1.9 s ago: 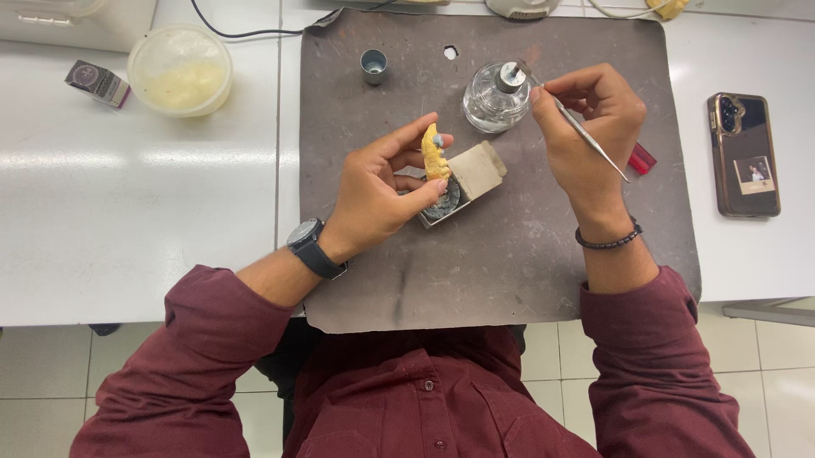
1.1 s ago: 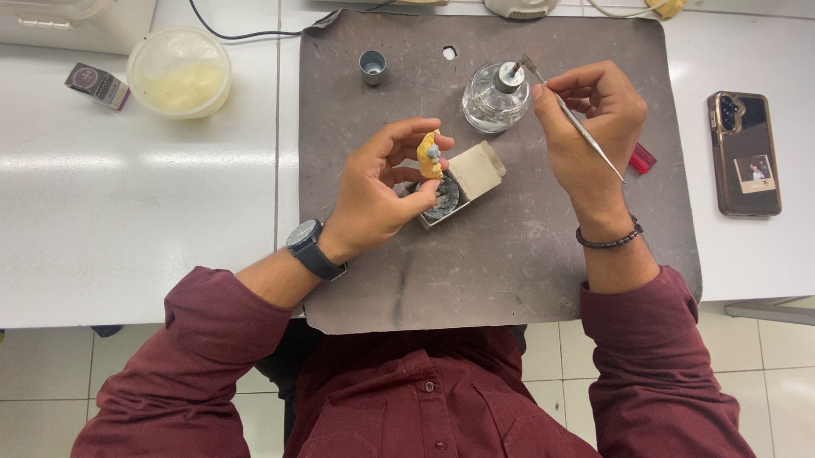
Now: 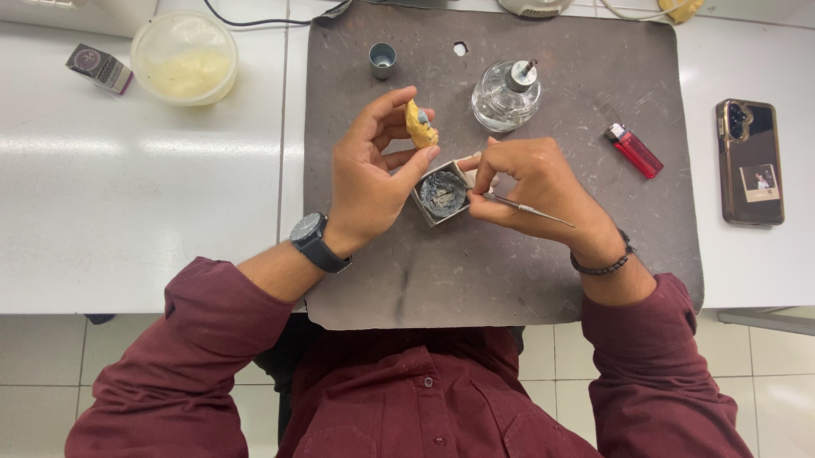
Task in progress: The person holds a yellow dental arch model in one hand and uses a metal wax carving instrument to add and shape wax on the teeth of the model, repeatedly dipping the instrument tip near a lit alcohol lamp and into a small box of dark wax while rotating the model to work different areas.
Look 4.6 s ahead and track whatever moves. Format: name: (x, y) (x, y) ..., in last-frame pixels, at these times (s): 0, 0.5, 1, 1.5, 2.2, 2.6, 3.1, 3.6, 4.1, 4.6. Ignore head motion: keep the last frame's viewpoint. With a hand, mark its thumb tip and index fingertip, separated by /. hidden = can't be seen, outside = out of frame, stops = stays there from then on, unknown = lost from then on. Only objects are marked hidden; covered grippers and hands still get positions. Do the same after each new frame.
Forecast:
yellow dental arch model: (419, 127) (422, 137) (435, 165) (434, 165) (436, 163) (436, 165) (435, 163) (435, 165) stops
metal wax carving instrument: (512, 204) (548, 180) (581, 176) (568, 172) (567, 173) (566, 175) (564, 171) (566, 175) (564, 172) (570, 168)
left hand: (432, 151)/(413, 91) (435, 162)/(415, 105) (448, 195)/(436, 136) (447, 191)/(439, 137) (445, 188)/(441, 138) (445, 190)/(441, 141) (445, 187)/(441, 138) (446, 190)/(443, 140) (444, 189)/(440, 140) (448, 198)/(442, 142)
right hand: (470, 196)/(488, 194) (482, 173)/(500, 171) (501, 164)/(531, 167) (493, 162)/(520, 160) (488, 163)/(513, 163) (489, 164)/(511, 163) (486, 164)/(512, 160) (487, 163)/(510, 165) (487, 165)/(512, 162) (500, 147)/(523, 147)

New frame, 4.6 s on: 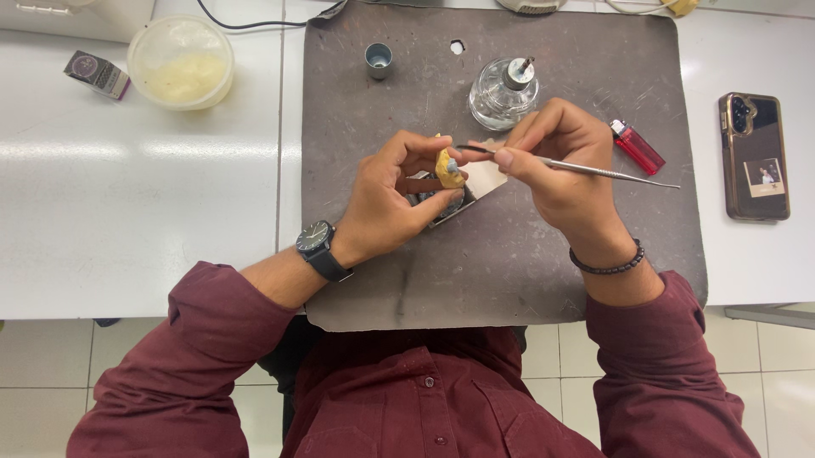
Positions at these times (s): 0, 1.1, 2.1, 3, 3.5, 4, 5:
yellow dental arch model: (446, 169) (443, 203) (415, 148) (398, 135) (423, 164) stops
metal wax carving instrument: (568, 167) (564, 136) (565, 143) (495, 206) (538, 176) (534, 189) (534, 189)
left hand: (455, 195)/(450, 143) (430, 225)/(467, 165) (425, 174)/(419, 111) (413, 157)/(397, 98) (434, 188)/(425, 149) stops
right hand: (503, 148)/(525, 148) (532, 99)/(543, 99) (517, 114)/(525, 111) (455, 202)/(472, 197) (481, 166)/(500, 164) (472, 178)/(498, 177) (471, 174)/(495, 174)

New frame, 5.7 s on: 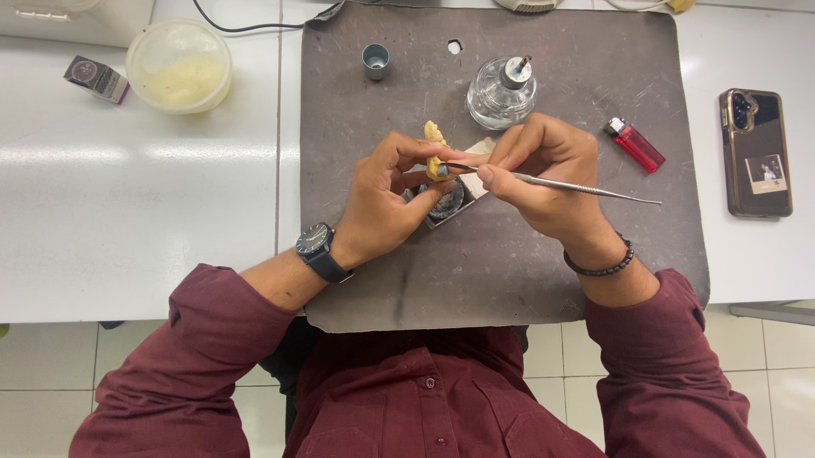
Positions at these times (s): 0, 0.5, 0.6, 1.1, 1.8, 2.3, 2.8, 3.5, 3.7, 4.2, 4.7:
yellow dental arch model: (434, 163) (435, 162) (436, 161) (432, 161) (436, 190) (434, 184) (422, 178) (424, 183) (428, 183) (423, 155) (423, 171)
metal wax carving instrument: (551, 183) (554, 181) (557, 179) (588, 139) (594, 139) (595, 135) (589, 136) (585, 138) (584, 137) (579, 134) (560, 131)
left hand: (446, 185)/(437, 151) (448, 184)/(440, 150) (448, 185)/(439, 148) (430, 185)/(441, 120) (416, 210)/(460, 155) (413, 200)/(455, 145) (398, 191)/(443, 138) (399, 196)/(444, 144) (407, 203)/(447, 147) (433, 180)/(427, 127) (424, 194)/(433, 140)
right hand: (486, 167)/(511, 167) (488, 166)/(514, 163) (492, 158)/(518, 158) (544, 103)/(566, 110) (550, 100)/(570, 108) (552, 92)/(570, 101) (544, 93)/(564, 108) (541, 94)/(561, 106) (540, 93)/(559, 106) (536, 92)/(553, 99) (523, 94)/(539, 95)

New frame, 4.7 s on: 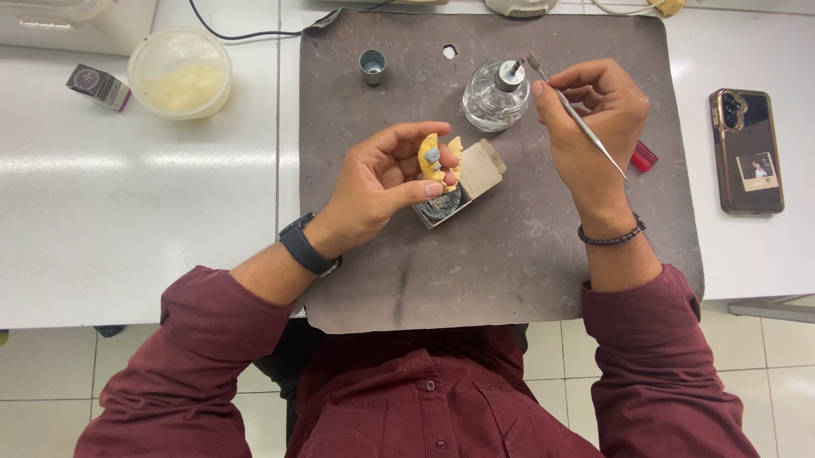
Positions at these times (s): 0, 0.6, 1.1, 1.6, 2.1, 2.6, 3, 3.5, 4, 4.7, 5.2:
yellow dental arch model: (434, 162) (430, 172) (410, 131) (419, 128) (452, 146) (454, 146) (454, 146) (454, 147) (454, 149) (431, 124) (428, 127)
metal wax carving instrument: (578, 120) (565, 124) (512, 204) (518, 196) (596, 147) (599, 154) (599, 154) (599, 153) (599, 153) (605, 88) (593, 97)
left hand: (436, 187)/(445, 129) (437, 198)/(439, 146) (424, 155)/(405, 110) (436, 150)/(416, 109) (464, 170)/(457, 136) (466, 172)/(462, 136) (467, 174)/(461, 138) (467, 173)/(461, 140) (468, 175)/(461, 141) (449, 145)/(427, 110) (446, 148)/(424, 114)
right hand: (538, 81)/(555, 81) (525, 88)/(541, 91) (466, 202)/(482, 197) (473, 194)/(488, 183) (521, 135)/(547, 141) (511, 142)/(541, 147) (508, 145)/(541, 150) (507, 145)/(541, 149) (508, 143)/(539, 147) (568, 55)/(576, 53) (561, 64)/(570, 62)

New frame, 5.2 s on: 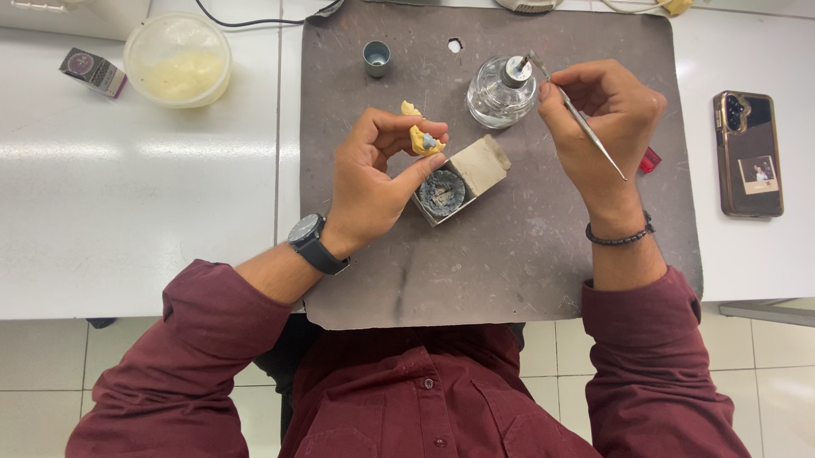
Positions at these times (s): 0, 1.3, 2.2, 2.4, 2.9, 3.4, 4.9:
yellow dental arch model: (422, 139) (449, 172) (446, 173) (446, 173) (443, 174) (431, 170) (433, 154)
metal wax carving instrument: (577, 117) (581, 172) (576, 171) (575, 170) (585, 159) (600, 123) (581, 113)
left hand: (438, 159)/(418, 126) (459, 200)/(453, 161) (457, 200)/(451, 163) (456, 200)/(450, 162) (453, 200)/(447, 160) (424, 189)/(442, 133) (435, 179)/(446, 126)
right hand: (548, 84)/(557, 83) (503, 168)/(529, 170) (497, 167)/(523, 167) (496, 165)/(522, 165) (510, 143)/(533, 145) (549, 83)/(572, 85) (552, 82)/(562, 85)

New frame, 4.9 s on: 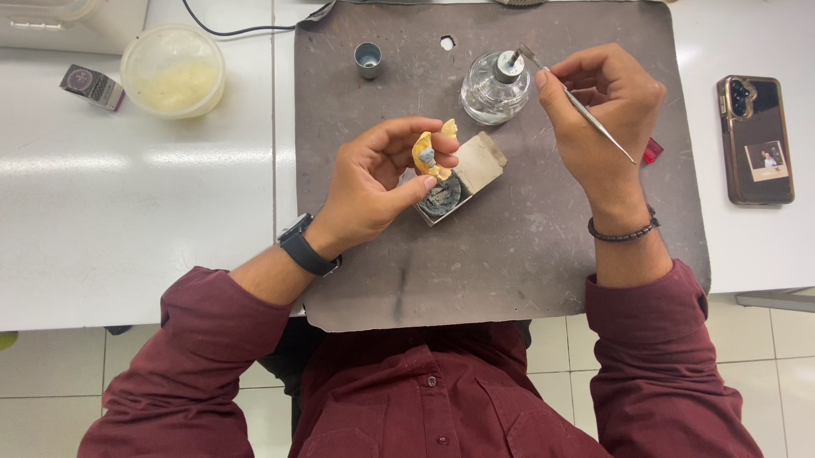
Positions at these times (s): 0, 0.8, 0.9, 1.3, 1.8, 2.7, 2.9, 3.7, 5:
yellow dental arch model: (428, 154) (414, 125) (417, 125) (421, 124) (445, 158) stops
metal wax carving instrument: (578, 106) (522, 191) (520, 193) (522, 197) (572, 158) (576, 172) (574, 174) (574, 172) (628, 126)
left hand: (432, 179)/(440, 125) (425, 148)/(412, 89) (428, 149)/(415, 89) (434, 150)/(422, 92) (455, 181)/(451, 146) (451, 185)/(452, 154) (451, 185)/(452, 154) (452, 186)/(453, 155) (450, 183)/(450, 141)
right hand: (548, 75)/(557, 78) (472, 194)/(492, 190) (471, 193)/(493, 190) (477, 189)/(501, 189) (517, 147)/(535, 150) (509, 157)/(535, 164) (504, 159)/(531, 169) (503, 156)/(531, 165) (591, 86)/(597, 99)

